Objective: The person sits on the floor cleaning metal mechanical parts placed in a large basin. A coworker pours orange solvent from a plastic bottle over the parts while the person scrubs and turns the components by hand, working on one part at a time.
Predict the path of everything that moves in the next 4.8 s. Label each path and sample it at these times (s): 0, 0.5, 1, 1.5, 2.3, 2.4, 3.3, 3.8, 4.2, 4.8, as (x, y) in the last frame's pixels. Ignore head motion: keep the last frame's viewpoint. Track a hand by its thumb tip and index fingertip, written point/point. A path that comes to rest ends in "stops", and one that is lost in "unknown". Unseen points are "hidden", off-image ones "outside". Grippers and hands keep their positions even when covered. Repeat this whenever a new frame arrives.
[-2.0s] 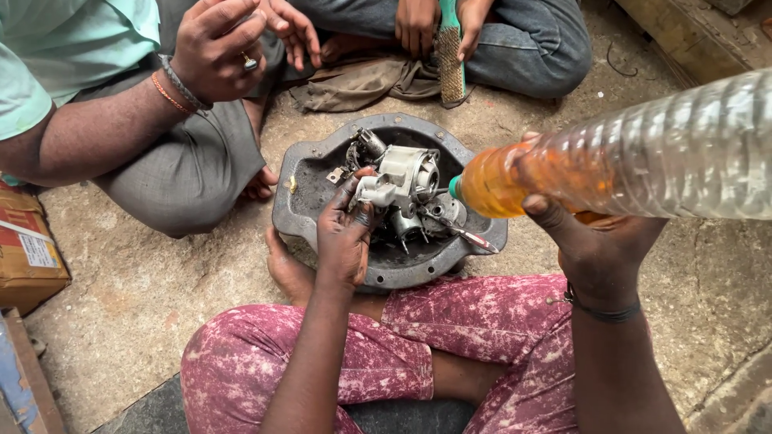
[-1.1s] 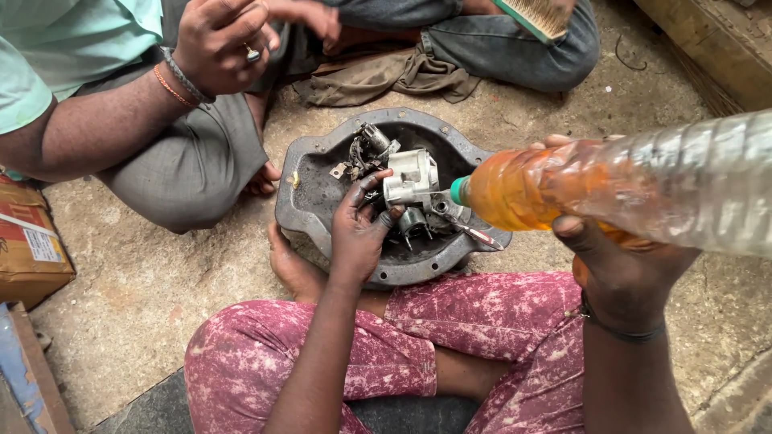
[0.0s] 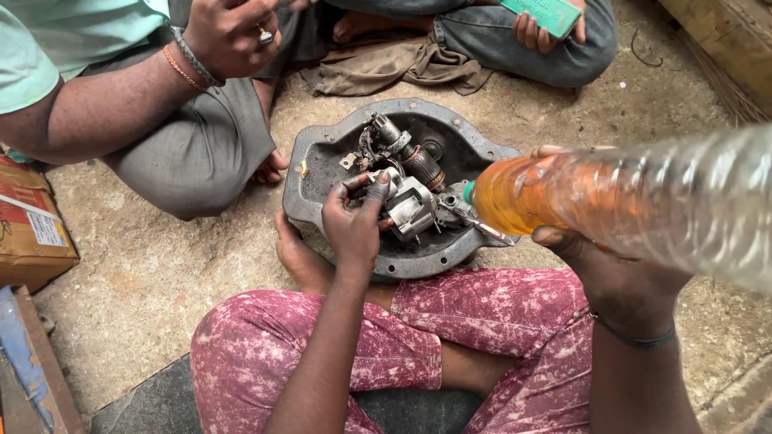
clear plastic bottle with green cap: (627, 203) (613, 234) (629, 223) (619, 233) (579, 138) (530, 152) (421, 106) (281, 64) stops
silver cast metal housing: (405, 203) (408, 207) (408, 212) (405, 218) (389, 210) (388, 211) (390, 210) (394, 206) (401, 203) (402, 208)
worn toothbrush: (485, 225) (485, 225) (485, 225) (485, 225) (485, 225) (485, 225) (472, 218) (467, 215) (452, 180) (387, 172)
left hand: (381, 180)/(368, 181) (407, 191)/(381, 188) (385, 192)/(385, 179) (389, 225)/(387, 189) (369, 170)/(373, 166) (367, 178)/(371, 173) (371, 174)/(367, 169) (384, 194)/(364, 157) (383, 201)/(378, 157) (382, 191)/(387, 164)
right hand: (541, 234)/(610, 159) (519, 261)/(562, 184) (519, 256)/(574, 177) (493, 256)/(522, 184) (549, 134)/(535, 132) (539, 134)/(512, 139) (465, 129)/(414, 141) (460, 220)/(481, 200) (495, 181)/(491, 175) (422, 130)/(420, 137)

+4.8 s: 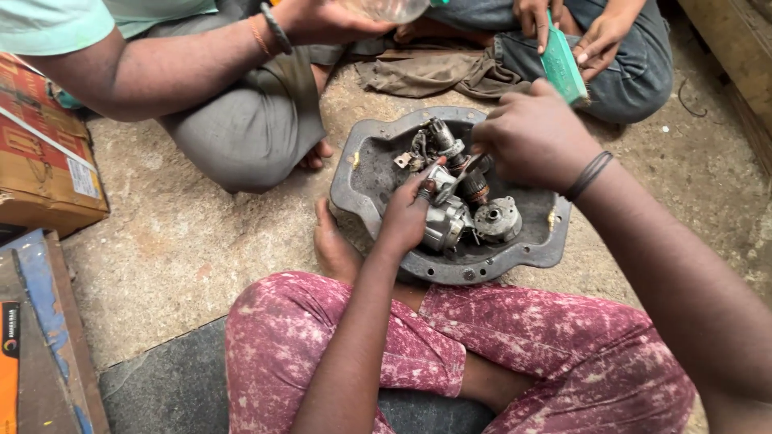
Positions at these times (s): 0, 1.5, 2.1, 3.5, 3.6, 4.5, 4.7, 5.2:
silver cast metal housing: (443, 213) (446, 211) (439, 212) (446, 211) (444, 211) (455, 203) stops
worn toothbrush: (461, 177) (460, 177) (464, 163) (488, 197) (479, 205) (482, 226) (480, 221) (494, 210)
left hand: (426, 194)/(434, 168) (423, 183)/(438, 169) (426, 186)/(440, 163) (435, 185)/(430, 165) (437, 183)/(437, 163) (459, 189)/(427, 175) (461, 190)/(427, 178) (460, 190)/(416, 165)
right hand: (487, 141)/(483, 147) (495, 137)/(482, 151) (494, 141)/(485, 149) (506, 191)/(517, 186) (502, 200)/(511, 199) (503, 229)/(507, 232) (506, 226)/(508, 234) (509, 224)/(517, 221)

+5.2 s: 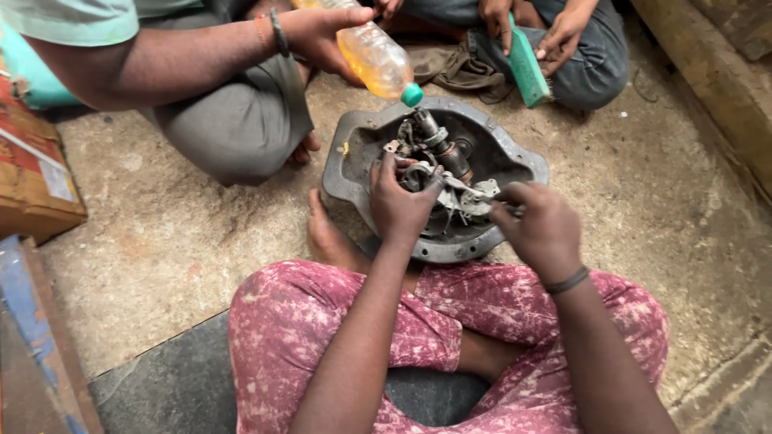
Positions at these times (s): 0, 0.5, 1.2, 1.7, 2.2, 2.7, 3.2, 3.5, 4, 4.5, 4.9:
worn toothbrush: (478, 193) (472, 204) (468, 197) (470, 197) (471, 208) (467, 211) (454, 226) (456, 225) (488, 204) (486, 194) (486, 195)
left hand: (443, 178)/(400, 155) (441, 180)/(406, 167) (444, 178)/(401, 161) (439, 173)/(406, 167) (437, 175)/(401, 162) (431, 174)/(391, 161) (422, 172)/(396, 168) (423, 171)/(394, 164) (410, 166)/(395, 167) (404, 170)/(393, 150) (418, 175)/(408, 148)
right hand: (491, 207)/(498, 204) (484, 210)/(491, 212) (491, 203)/(489, 207) (490, 208)/(498, 209) (482, 219)/(489, 220) (486, 222)/(489, 225) (454, 256)/(466, 259) (455, 256)/(466, 251) (496, 223)/(499, 218) (492, 222)/(498, 194) (491, 221)/(494, 199)

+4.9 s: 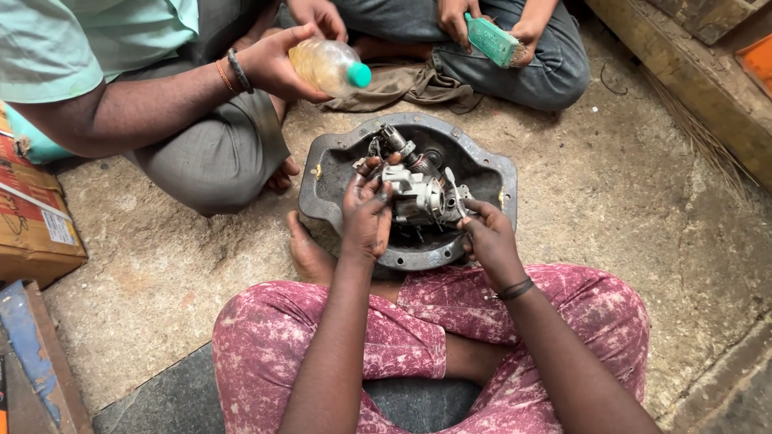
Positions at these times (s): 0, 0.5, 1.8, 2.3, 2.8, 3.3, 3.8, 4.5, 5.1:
silver cast metal housing: (410, 194) (412, 200) (421, 206) (446, 195) (455, 190) (456, 188) (445, 196) (445, 191) (444, 187)
worn toothbrush: (458, 199) (466, 186) (470, 201) (506, 187) (512, 182) (517, 181) (501, 186) (497, 179) (495, 177)
left hand: (388, 186)/(377, 162) (364, 180)/(372, 157) (390, 186)/(379, 172) (393, 178)/(395, 168) (417, 178)/(406, 173) (415, 189)/(407, 176) (410, 185)/(408, 182) (412, 184)/(413, 179) (412, 182)/(411, 175)
right hand: (465, 222)/(467, 201) (456, 214)/(456, 213) (453, 225)/(456, 216) (476, 211)/(478, 213) (485, 198)/(489, 211) (490, 198)/(495, 212) (477, 199)/(477, 218) (475, 192)/(476, 215) (474, 191)/(476, 212)

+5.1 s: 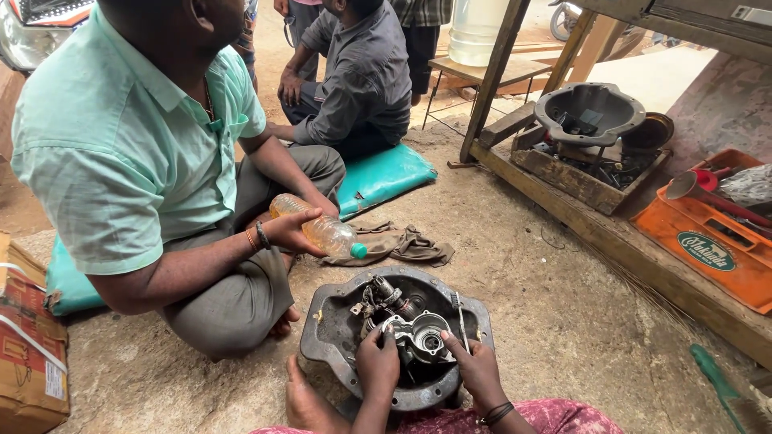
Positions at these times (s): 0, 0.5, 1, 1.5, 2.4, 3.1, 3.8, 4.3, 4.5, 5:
silver cast metal housing: (419, 334) (420, 336) (452, 299) (470, 299) stops
worn toothbrush: (462, 322) (462, 322) (498, 292) (496, 303) (507, 269) (421, 322) (422, 328) (395, 317) (392, 325) (398, 336)
dark metal ring assembly with wires: (368, 309) (368, 309) (368, 309) (386, 322) (397, 334) (387, 340) (378, 332) stops
left hand: (390, 331)/(388, 324) (389, 331)/(389, 325) (375, 332)/(383, 325) (359, 330)/(364, 321) (388, 353)/(376, 335) (383, 370)/(376, 353) (384, 370)/(341, 311) (392, 368)/(351, 315) stops
right hand: (446, 336)/(450, 357) (445, 336)/(451, 358) (497, 309)/(492, 320) (483, 304)/(491, 316) (491, 276)/(491, 288) (433, 330)/(434, 323) (432, 330)/(432, 323) (401, 317)/(403, 307) (404, 314)/(403, 307) (406, 332)/(409, 326)

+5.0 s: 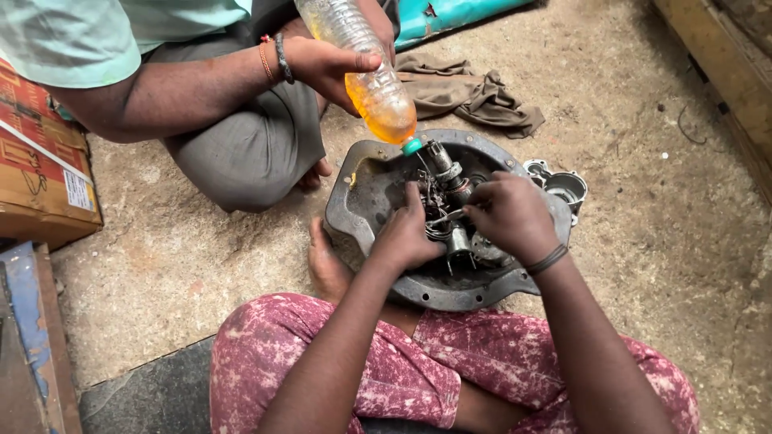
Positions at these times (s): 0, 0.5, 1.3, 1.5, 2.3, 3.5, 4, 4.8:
worn toothbrush: (456, 213) (457, 205) (455, 201) (451, 217) (456, 200) (461, 197) (462, 214) (462, 214)
left hand: (443, 250)/(408, 176) (451, 245)/(400, 175) (439, 252)/(402, 178) (438, 254)/(402, 178) (449, 236)/(394, 168) (448, 239)/(406, 164) (446, 242)/(423, 164) (453, 252)/(400, 167)
right hand: (467, 212)/(473, 205) (471, 200)/(477, 197) (475, 190)/(481, 183) (459, 214)/(459, 206) (475, 189)/(483, 183) (485, 192)/(491, 183) (475, 208)/(479, 203) (480, 205)/(485, 203)

